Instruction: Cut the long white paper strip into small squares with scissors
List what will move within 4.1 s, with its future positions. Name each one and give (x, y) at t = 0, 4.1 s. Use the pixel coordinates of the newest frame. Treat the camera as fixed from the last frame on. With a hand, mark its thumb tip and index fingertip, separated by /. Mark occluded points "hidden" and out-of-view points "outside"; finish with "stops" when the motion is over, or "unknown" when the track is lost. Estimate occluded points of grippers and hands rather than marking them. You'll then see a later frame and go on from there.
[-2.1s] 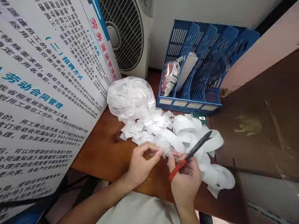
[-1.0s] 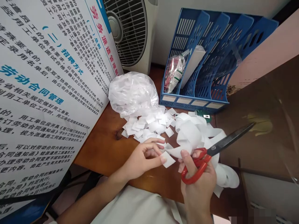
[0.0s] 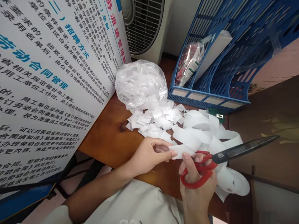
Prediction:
red-handled scissors: (219, 158) (195, 153)
long white paper strip: (203, 138) (211, 134)
small white paper square: (176, 152) (154, 146)
left hand: (179, 154)/(178, 152) (156, 145)/(155, 149)
right hand: (182, 154)/(195, 163) (192, 159)/(188, 159)

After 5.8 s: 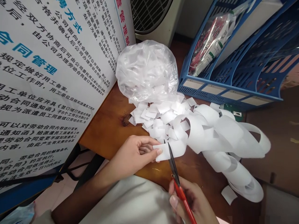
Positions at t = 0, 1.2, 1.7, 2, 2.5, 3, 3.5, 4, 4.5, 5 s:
red-handled scissors: (177, 179) (176, 178) (221, 144) (222, 134) (237, 146) (208, 178) (209, 161) (207, 160) (236, 155) (219, 159)
long white paper strip: (220, 138) (219, 138) (233, 140) (241, 139) (239, 136) (239, 146) (238, 147) (239, 145) (240, 137) (232, 135)
small white paper square: (162, 152) (160, 150) (167, 152) (172, 153) (180, 154) (177, 163) (177, 163) (178, 152) (178, 161) (177, 154)
small white paper square: hidden (161, 149) hidden hidden hidden (142, 134) stops
left hand: (163, 151)/(164, 149) (162, 148)/(162, 148) (162, 125)/(164, 125) (176, 141)/(174, 140) (177, 156)/(184, 158) (170, 164)/(179, 166) (171, 163)/(178, 165) (179, 152)/(177, 156) (179, 161)/(177, 160) (184, 156)/(180, 139)
right hand: (168, 193)/(169, 197) (166, 187)/(177, 201) (192, 144)/(203, 143) (198, 140)/(205, 146) (211, 143)/(219, 150) (187, 168)/(195, 180) (191, 155)/(194, 167) (187, 155)/(188, 167) (197, 152)/(209, 162) (185, 155)/(197, 164)

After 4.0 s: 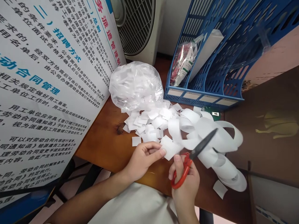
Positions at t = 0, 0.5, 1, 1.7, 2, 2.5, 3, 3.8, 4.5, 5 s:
red-handled scissors: (192, 156) (210, 147) (199, 153) (203, 157) (201, 156) hidden hidden (176, 179) stops
long white paper strip: (208, 138) (205, 131) (202, 130) (202, 129) (200, 130) (200, 133) stops
small white paper square: (166, 151) (165, 158) (165, 153) (168, 152) (168, 153) (158, 150) (160, 153) stops
left hand: (167, 151)/(166, 155) (166, 157)/(165, 158) (171, 154)/(167, 140) (173, 156)/(174, 149) (171, 154)/(172, 150) (159, 148)/(161, 147) (161, 153)/(161, 151) stops
right hand: (175, 154)/(178, 165) (180, 149)/(193, 157) (173, 153)/(185, 161) stops

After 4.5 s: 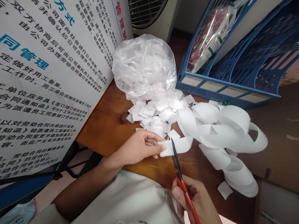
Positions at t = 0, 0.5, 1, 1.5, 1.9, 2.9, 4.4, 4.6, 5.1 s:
red-handled scissors: (180, 176) (178, 176) (197, 175) (186, 137) (187, 147) (192, 141) (193, 140) (196, 140) (190, 162)
long white paper strip: (220, 136) (221, 135) (221, 138) (227, 140) (238, 143) (233, 140) (233, 140) (231, 139) (227, 139)
small white paper square: (165, 149) (165, 148) (152, 131) (156, 125) (178, 162) (177, 160) (176, 156) (174, 150) (168, 148)
left hand: (168, 149)/(168, 147) (168, 148)/(167, 146) (160, 134)/(160, 133) (162, 128)/(164, 127) (179, 166)/(176, 162) (181, 161)/(178, 155) (180, 155)/(179, 151) (175, 149)/(175, 147) (169, 148)/(169, 144)
right hand: (168, 188)/(173, 196) (168, 182)/(174, 198) (178, 173)/(186, 184) (175, 142)/(179, 145) (188, 162)/(192, 163) (178, 153)/(185, 156) (180, 150)/(183, 151) (184, 149)/(191, 149) unknown

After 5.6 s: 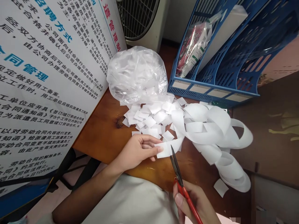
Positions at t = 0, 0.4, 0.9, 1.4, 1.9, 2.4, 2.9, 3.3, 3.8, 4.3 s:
red-handled scissors: (180, 182) (177, 176) (177, 174) (177, 175) (175, 176) (174, 176) (172, 175) (198, 172) (184, 148) (180, 141)
long white paper strip: (213, 136) (211, 133) (211, 132) (211, 132) (211, 133) (211, 134) (211, 134) (212, 135) (216, 136) (227, 139)
small white paper square: (163, 150) (163, 150) (162, 149) (163, 149) (162, 149) (161, 149) (160, 149) (148, 136) (149, 125) (172, 165)
left hand: (163, 149)/(163, 145) (163, 149)/(162, 144) (163, 147)/(162, 144) (164, 148)/(163, 144) (163, 148)/(162, 144) (163, 148)/(162, 144) (162, 148)/(161, 144) (154, 137)/(151, 137) (154, 130)/(155, 132) (170, 166)/(168, 164)
right hand: (172, 190)/(176, 202) (170, 184)/(173, 195) (169, 185)/(173, 195) (170, 185)/(172, 194) (168, 183)/(171, 195) (167, 186)/(170, 198) (162, 185)/(168, 198) (177, 172)/(186, 176) (175, 151)/(177, 149) (183, 157)/(187, 158)

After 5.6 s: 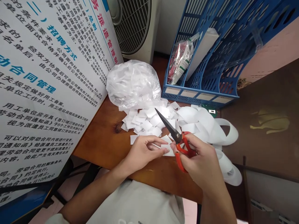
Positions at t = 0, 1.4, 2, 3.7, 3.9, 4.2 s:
red-handled scissors: (177, 138) (180, 135) (182, 135) hidden (173, 176) (173, 175)
long white paper strip: (205, 131) (204, 130) (203, 130) (200, 133) (198, 131) (197, 130)
small white paper square: (168, 151) (167, 149) (167, 148) (159, 153) stops
left hand: (170, 150)/(168, 146) (168, 146)/(167, 142) (167, 146)/(166, 140) (160, 151)/(159, 148) stops

